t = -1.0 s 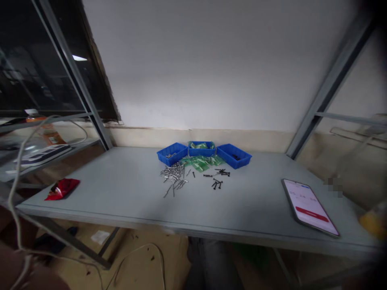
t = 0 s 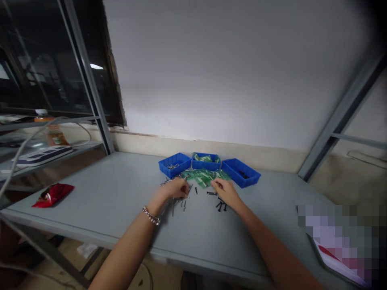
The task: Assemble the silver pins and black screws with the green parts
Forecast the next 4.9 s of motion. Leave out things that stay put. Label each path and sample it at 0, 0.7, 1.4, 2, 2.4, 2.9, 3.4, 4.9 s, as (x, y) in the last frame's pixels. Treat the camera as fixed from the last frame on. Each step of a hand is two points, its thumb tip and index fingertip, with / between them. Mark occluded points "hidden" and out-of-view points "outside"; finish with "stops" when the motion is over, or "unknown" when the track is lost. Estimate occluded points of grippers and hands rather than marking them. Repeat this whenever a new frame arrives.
silver pin: (190, 188) (206, 185) (202, 183) (202, 184) (199, 181) (201, 183) (202, 183) (170, 166)
left hand: (186, 196)/(187, 196) (207, 185)/(204, 185) (202, 179)/(202, 190) (202, 182)/(202, 187) (200, 176)/(201, 187) (202, 181)/(201, 188) (203, 182)/(201, 188) (169, 166)/(168, 165)

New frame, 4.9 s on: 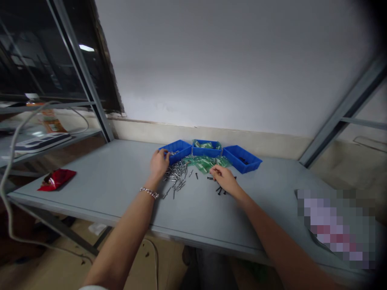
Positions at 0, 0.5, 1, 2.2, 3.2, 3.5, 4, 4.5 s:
silver pin: hidden hidden (195, 166) (201, 169) (203, 169) (203, 168) (203, 171) (199, 166)
left hand: (169, 153)/(168, 151) (190, 176)/(188, 176) (194, 166)/(194, 167) (200, 163)/(201, 174) (202, 168)/(200, 172) (202, 168)/(200, 171) (202, 170)/(200, 174) (198, 166)/(196, 169)

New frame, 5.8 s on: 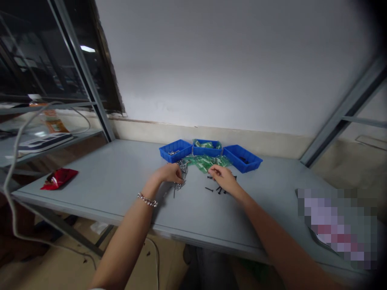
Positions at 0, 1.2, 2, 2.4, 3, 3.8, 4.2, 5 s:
silver pin: (182, 182) (204, 170) (200, 168) (202, 171) stops
left hand: (182, 182)/(179, 183) (204, 174)/(203, 174) (202, 164)/(200, 176) (204, 169)/(199, 179) (203, 169)/(199, 177) (204, 171)/(200, 174) (204, 170)/(201, 174) (204, 171)/(202, 177)
right hand: (209, 171)/(210, 175) (208, 171)/(209, 177) (208, 170)/(211, 177) (211, 164)/(209, 173) (213, 162)/(210, 172) (213, 162)/(210, 172) (209, 167)/(210, 174) (210, 167)/(212, 174)

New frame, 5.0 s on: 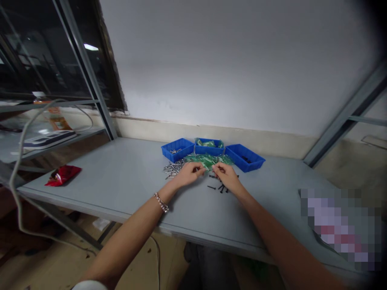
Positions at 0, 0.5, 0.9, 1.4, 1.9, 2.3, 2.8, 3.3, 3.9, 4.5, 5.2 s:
silver pin: (206, 170) (208, 171) (206, 170) (170, 150) hidden hidden hidden hidden hidden hidden hidden
silver pin: hidden hidden hidden hidden hidden hidden hidden (184, 172) (197, 164) (202, 165) (202, 165)
left hand: (206, 170)/(203, 176) (208, 173)/(205, 178) (206, 173)/(204, 177) (170, 148)/(169, 151) (173, 152)/(172, 153) (186, 166)/(181, 169) (181, 171)/(181, 172) (181, 167)/(181, 168) (197, 161)/(197, 166) (202, 162)/(202, 169) (203, 163)/(200, 170)

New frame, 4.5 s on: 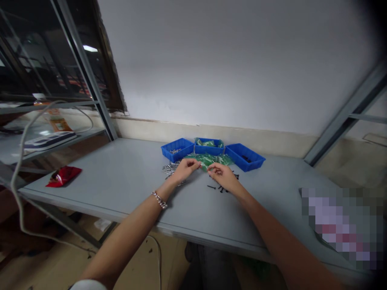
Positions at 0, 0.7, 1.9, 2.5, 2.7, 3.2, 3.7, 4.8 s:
left hand: (202, 162)/(202, 169) (202, 162)/(201, 170) (204, 167)/(204, 169) (205, 168)/(205, 173) (204, 165)/(203, 173) (204, 165)/(203, 174) (205, 165)/(203, 173) (182, 156)/(183, 156)

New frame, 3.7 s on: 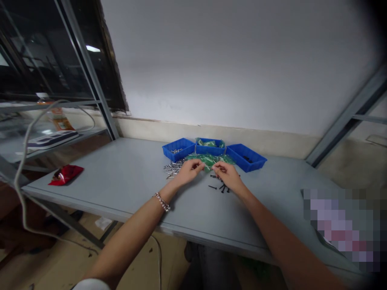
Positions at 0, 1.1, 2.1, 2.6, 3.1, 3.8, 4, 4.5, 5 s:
silver pin: hidden hidden (208, 171) (201, 166) (202, 166) (205, 168) (207, 169) (205, 166) (204, 164)
left hand: (206, 165)/(204, 173) (184, 156)/(184, 156) (207, 170)/(205, 171) (203, 161)/(202, 174) (203, 161)/(202, 176) (205, 166)/(202, 175) (206, 166)/(204, 176) (205, 164)/(203, 174) (202, 162)/(199, 170)

